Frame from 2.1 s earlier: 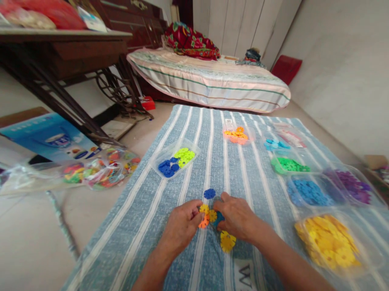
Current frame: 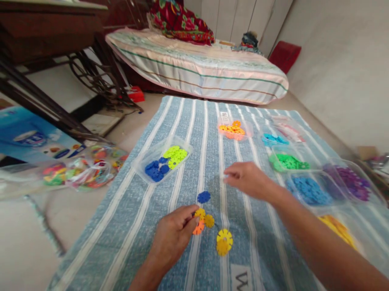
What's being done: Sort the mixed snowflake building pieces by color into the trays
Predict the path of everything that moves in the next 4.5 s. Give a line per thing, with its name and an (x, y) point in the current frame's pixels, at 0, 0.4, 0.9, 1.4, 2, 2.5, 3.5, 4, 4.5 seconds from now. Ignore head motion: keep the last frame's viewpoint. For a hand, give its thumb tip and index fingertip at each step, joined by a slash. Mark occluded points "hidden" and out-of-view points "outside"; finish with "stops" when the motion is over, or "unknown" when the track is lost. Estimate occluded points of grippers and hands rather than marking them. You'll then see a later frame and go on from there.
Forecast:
dark blue snowflake piece: (204, 197) (204, 197) (204, 197) (204, 197) (204, 197) (204, 197) (186, 183) (154, 166) hidden
orange snowflake piece: (198, 227) (198, 227) (199, 225) (198, 225) (213, 189) hidden hidden hidden hidden
bunch of yellow snowflake pieces: (224, 242) (224, 242) (221, 241) (219, 241) (307, 223) hidden hidden hidden hidden
left hand: (198, 218)/(201, 212) (198, 220)/(200, 220) (199, 220)/(199, 222) (200, 221)/(200, 224) (213, 186)/(213, 185) (238, 129)/(237, 129) (187, 182)/(178, 187) (155, 169)/(149, 172) (178, 166)/(175, 165)
right hand: (228, 179)/(229, 183) (206, 218)/(203, 222) (231, 247)/(230, 254) (226, 249)/(220, 241) (314, 225)/(312, 230) (325, 235)/(316, 228) unknown

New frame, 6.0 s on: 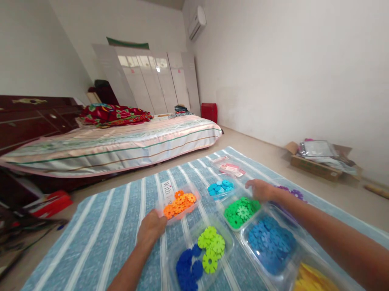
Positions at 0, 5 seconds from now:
clear lid with red and white label: (231, 169) (217, 186)
right hand: (257, 198)/(246, 190) (231, 193)/(216, 182)

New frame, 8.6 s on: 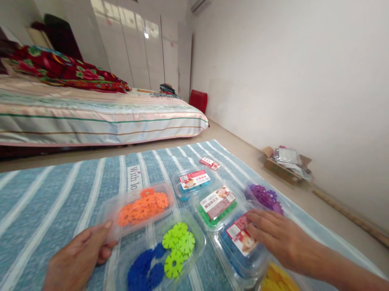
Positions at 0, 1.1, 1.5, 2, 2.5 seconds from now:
clear lid with red picture label: (244, 235) outside (280, 284) stops
left hand: (114, 225)/(111, 231) (113, 226)/(113, 233) (111, 225)/(112, 231) (101, 226)/(105, 237) (101, 224)/(105, 233)
right hand: (263, 241)/(247, 232) outside (246, 207)/(243, 199) (211, 166)/(215, 157) (211, 166)/(214, 154)

